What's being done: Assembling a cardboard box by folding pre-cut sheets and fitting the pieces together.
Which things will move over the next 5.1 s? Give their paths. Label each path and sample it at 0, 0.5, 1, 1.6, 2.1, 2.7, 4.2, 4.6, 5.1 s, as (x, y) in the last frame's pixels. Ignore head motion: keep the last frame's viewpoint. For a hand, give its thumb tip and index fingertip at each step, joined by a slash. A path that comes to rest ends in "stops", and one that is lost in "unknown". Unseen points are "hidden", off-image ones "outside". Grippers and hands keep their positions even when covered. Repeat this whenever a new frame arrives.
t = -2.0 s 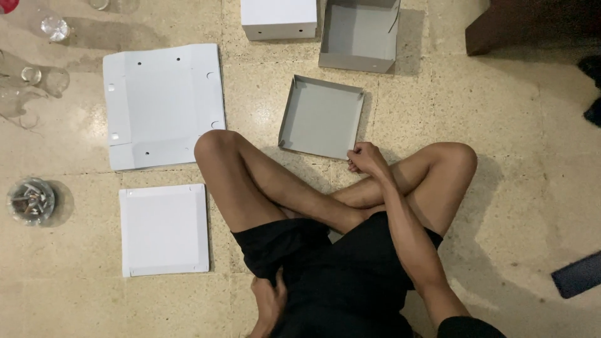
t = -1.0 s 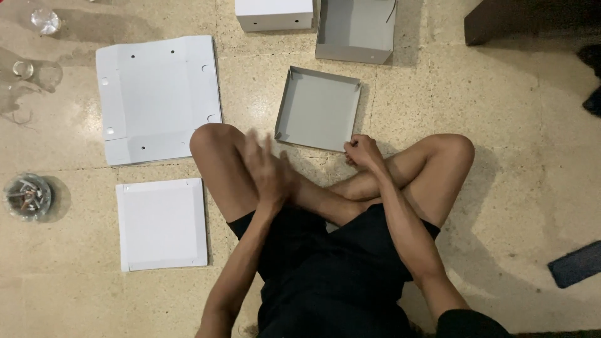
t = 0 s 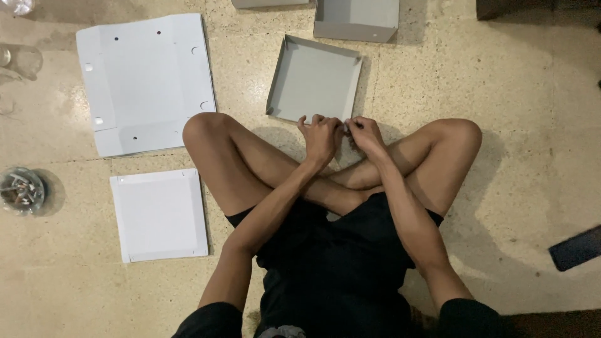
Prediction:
shallow grey cardboard box lid: (314, 82) (311, 76) (311, 78) (312, 80) (310, 80) (310, 81) (315, 110) stops
left hand: (338, 127)/(340, 126) (334, 123)/(339, 121) (334, 123)/(338, 122) (336, 126)/(341, 124) (335, 125)/(340, 124) (336, 126)/(339, 123) (280, 122)/(272, 127) (286, 122)/(275, 125) (286, 123)/(277, 128)
right hand: (349, 121)/(348, 132) (346, 120)/(343, 124) (344, 119)/(342, 125) (345, 122)/(342, 127) (345, 122)/(341, 128) (343, 123)/(342, 126) (349, 141)/(357, 148) stops

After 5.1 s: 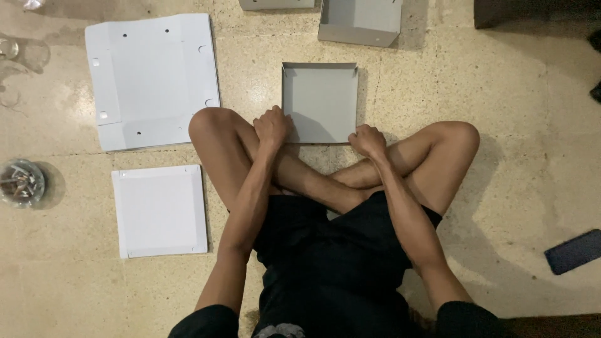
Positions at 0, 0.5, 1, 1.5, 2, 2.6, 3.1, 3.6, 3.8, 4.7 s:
shallow grey cardboard box lid: (319, 103) (323, 112) (324, 116) (324, 118) (323, 121) (321, 119) (323, 123) (324, 103) (322, 114) (327, 102)
left hand: (289, 118)/(279, 122) (315, 94)/(312, 93) (360, 80)/(356, 82) (354, 87)/(359, 85) (354, 93)/(358, 89) (356, 95)/(360, 90) (350, 97)/(355, 93) (381, 65)/(392, 59) (327, 183)/(342, 194) (214, 240)/(230, 239)
right hand: (353, 136)/(358, 146) (360, 117)/(368, 135) (369, 87)/(367, 89) (367, 86)/(361, 91) (364, 87)/(360, 93) (362, 86)/(360, 92) (359, 92)/(361, 95) (361, 91)/(343, 74) (359, 86)/(363, 86) (360, 132)/(366, 141)

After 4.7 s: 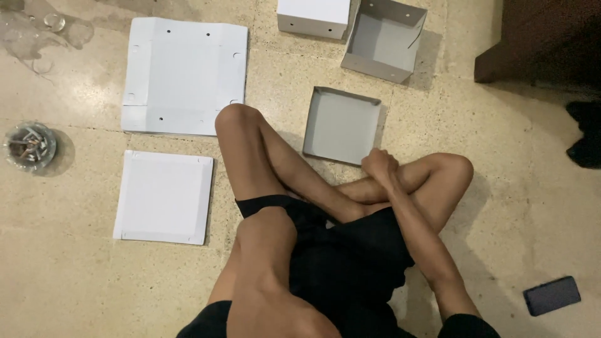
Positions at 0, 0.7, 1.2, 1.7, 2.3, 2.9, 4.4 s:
shallow grey cardboard box lid: (342, 127) (318, 126) (320, 134) (344, 116) (343, 116) (343, 114) (339, 105)
left hand: (277, 192)/(289, 194) (339, 241)/(345, 235) (288, 143)/(286, 140) (304, 140)/(296, 143) (303, 136)/(296, 139) (305, 137)/(297, 141) (358, 144)/(362, 142)
right hand: (368, 157)/(373, 167) (376, 143)/(377, 144) (368, 147)/(368, 148) (370, 150)/(373, 160) (372, 150)/(373, 160) (374, 146)/(376, 157) (367, 139)/(367, 144)

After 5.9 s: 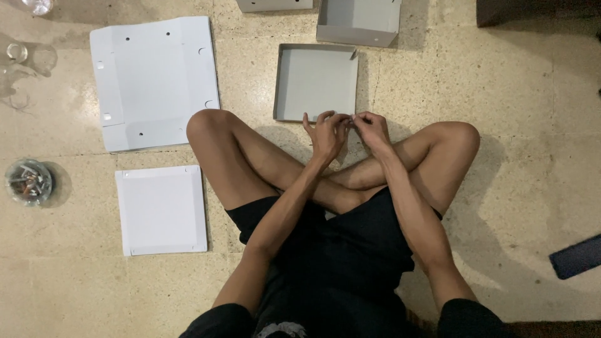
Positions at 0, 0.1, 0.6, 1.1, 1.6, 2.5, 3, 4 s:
shallow grey cardboard box lid: (316, 84) (315, 84) (314, 86) (316, 88) (315, 90) (328, 97) stops
left hand: (345, 120)/(349, 119) (345, 121)/(349, 119) (345, 121)/(352, 117) (344, 128)/(349, 123) (341, 129)/(343, 122) (289, 126)/(285, 131) stops
right hand: (352, 117)/(351, 122) (351, 116)/(351, 122) (354, 117)/(351, 124) (353, 122)/(356, 128) (352, 125)/(354, 130) (362, 131)/(367, 142) stops

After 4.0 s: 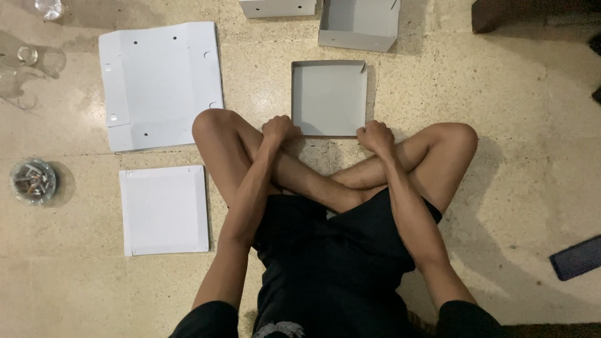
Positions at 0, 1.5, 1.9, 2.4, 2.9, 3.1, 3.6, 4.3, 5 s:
shallow grey cardboard box lid: (329, 99) (327, 108) (325, 115) stops
left hand: (294, 129)/(288, 132) (354, 81)/(351, 78) (363, 85)/(359, 88) (357, 87)/(360, 87) (355, 90)/(360, 88) (354, 89)/(359, 89) (353, 89)/(357, 90) (355, 90)/(360, 90) (356, 95)/(360, 92)
right hand: (361, 132)/(367, 141) (372, 93)/(374, 98) (368, 90)/(367, 90) (367, 87)/(363, 92) (368, 87)/(362, 93) (366, 88)/(362, 94) stops

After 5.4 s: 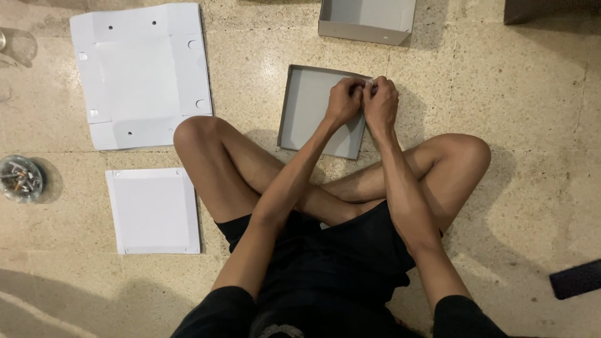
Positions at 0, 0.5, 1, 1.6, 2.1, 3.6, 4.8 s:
shallow grey cardboard box lid: (324, 112) (328, 116) (328, 123) (336, 121) stops
left hand: (359, 89)/(365, 85) (294, 82)/(296, 69) (293, 87)/(290, 75) (297, 85)/(307, 76) (298, 84)/(310, 83) (296, 82)/(305, 90) (298, 81)/(305, 84)
right hand: (369, 84)/(372, 90) (371, 85)/(374, 91) (370, 88)/(370, 92) (377, 83)/(365, 71) (378, 85)/(368, 81) (381, 80)/(373, 91) (380, 83)/(371, 78)

